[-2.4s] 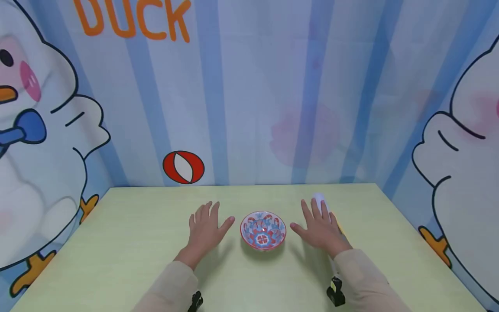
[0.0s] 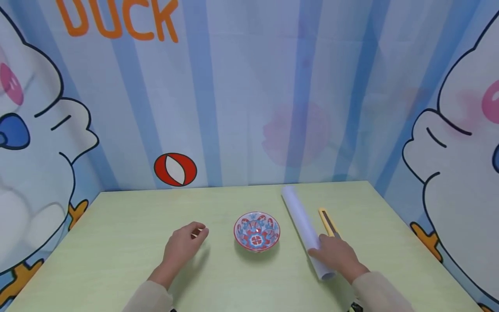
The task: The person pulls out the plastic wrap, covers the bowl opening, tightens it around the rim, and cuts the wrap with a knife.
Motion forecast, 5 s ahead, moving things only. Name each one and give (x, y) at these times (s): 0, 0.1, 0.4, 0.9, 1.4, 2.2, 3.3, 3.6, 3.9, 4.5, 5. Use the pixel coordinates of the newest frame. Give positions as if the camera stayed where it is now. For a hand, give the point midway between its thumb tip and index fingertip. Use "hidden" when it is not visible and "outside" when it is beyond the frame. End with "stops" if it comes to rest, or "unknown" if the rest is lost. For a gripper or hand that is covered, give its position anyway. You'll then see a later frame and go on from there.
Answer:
roll of plastic wrap: (304, 228) (301, 226) (290, 221) (272, 211) (265, 210) (258, 214) stops
left hand: (210, 222) (211, 220) (213, 217) (214, 222) (217, 213) (231, 205) (226, 209) (223, 206) (223, 198) (228, 202) (229, 198)
right hand: (309, 242) (307, 240) (298, 233) (288, 220) (282, 214) (282, 212) (281, 209) (281, 209) (278, 210) stops

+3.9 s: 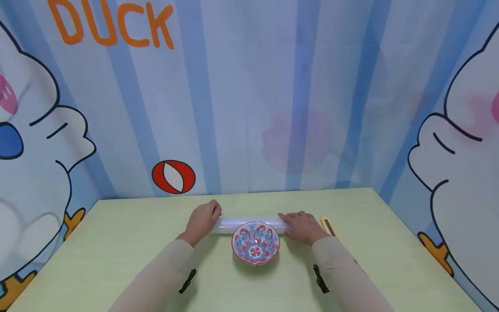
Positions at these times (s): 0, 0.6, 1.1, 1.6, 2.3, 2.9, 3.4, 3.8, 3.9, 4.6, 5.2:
left hand: (221, 206) (227, 209) (228, 206) (227, 205) (226, 206) (225, 207) (223, 205) (221, 204) (221, 203) (218, 200) (217, 196)
right hand: (279, 218) (279, 216) (278, 215) (271, 215) (278, 213) (287, 210) (287, 208) (288, 206) (289, 206) (287, 204) (287, 198)

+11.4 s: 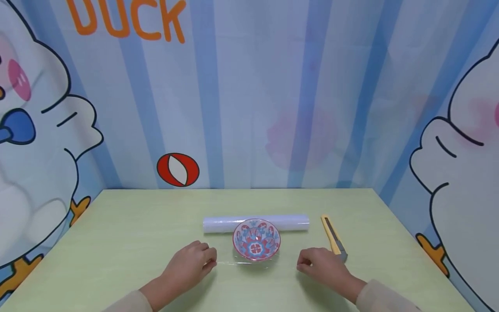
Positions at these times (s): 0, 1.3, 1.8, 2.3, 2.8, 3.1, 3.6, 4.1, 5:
left hand: (217, 255) (223, 244) (228, 241) (230, 235) (235, 230) stops
right hand: (294, 260) (289, 250) (287, 245) (282, 241) (277, 239) (277, 234) (277, 235) (278, 233) (281, 232)

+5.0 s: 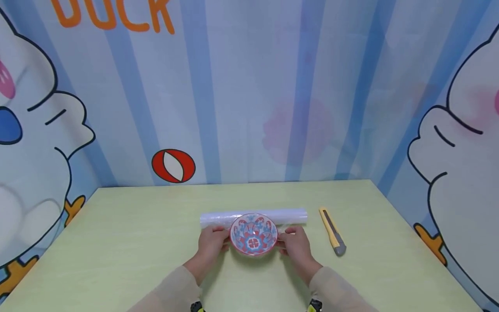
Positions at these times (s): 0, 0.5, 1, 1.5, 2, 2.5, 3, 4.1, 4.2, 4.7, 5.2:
left hand: (231, 225) (232, 225) (234, 226) (234, 228) (237, 233) (240, 237) (243, 234) (246, 232) (245, 232) (242, 228) (241, 226)
right hand: (279, 227) (276, 228) (275, 231) (274, 232) (273, 232) (271, 233) (272, 232) (288, 212) stops

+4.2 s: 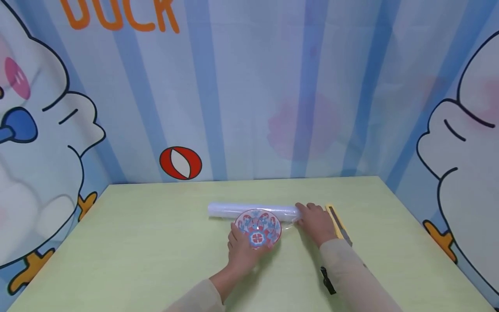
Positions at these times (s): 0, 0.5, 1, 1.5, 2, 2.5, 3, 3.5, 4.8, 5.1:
roll of plastic wrap: (260, 212) (262, 210) (262, 210) (264, 211) (267, 212) (270, 214) (272, 218) (277, 223) (280, 233) (280, 233)
left hand: (250, 228) (247, 224) (247, 222) (247, 220) (244, 218) (242, 218) (242, 219) (238, 219) (244, 222) (245, 224)
right hand: (293, 209) (293, 210) (295, 212) (295, 213) (296, 219) (299, 229) (301, 238) (301, 250) (289, 271) (288, 272)

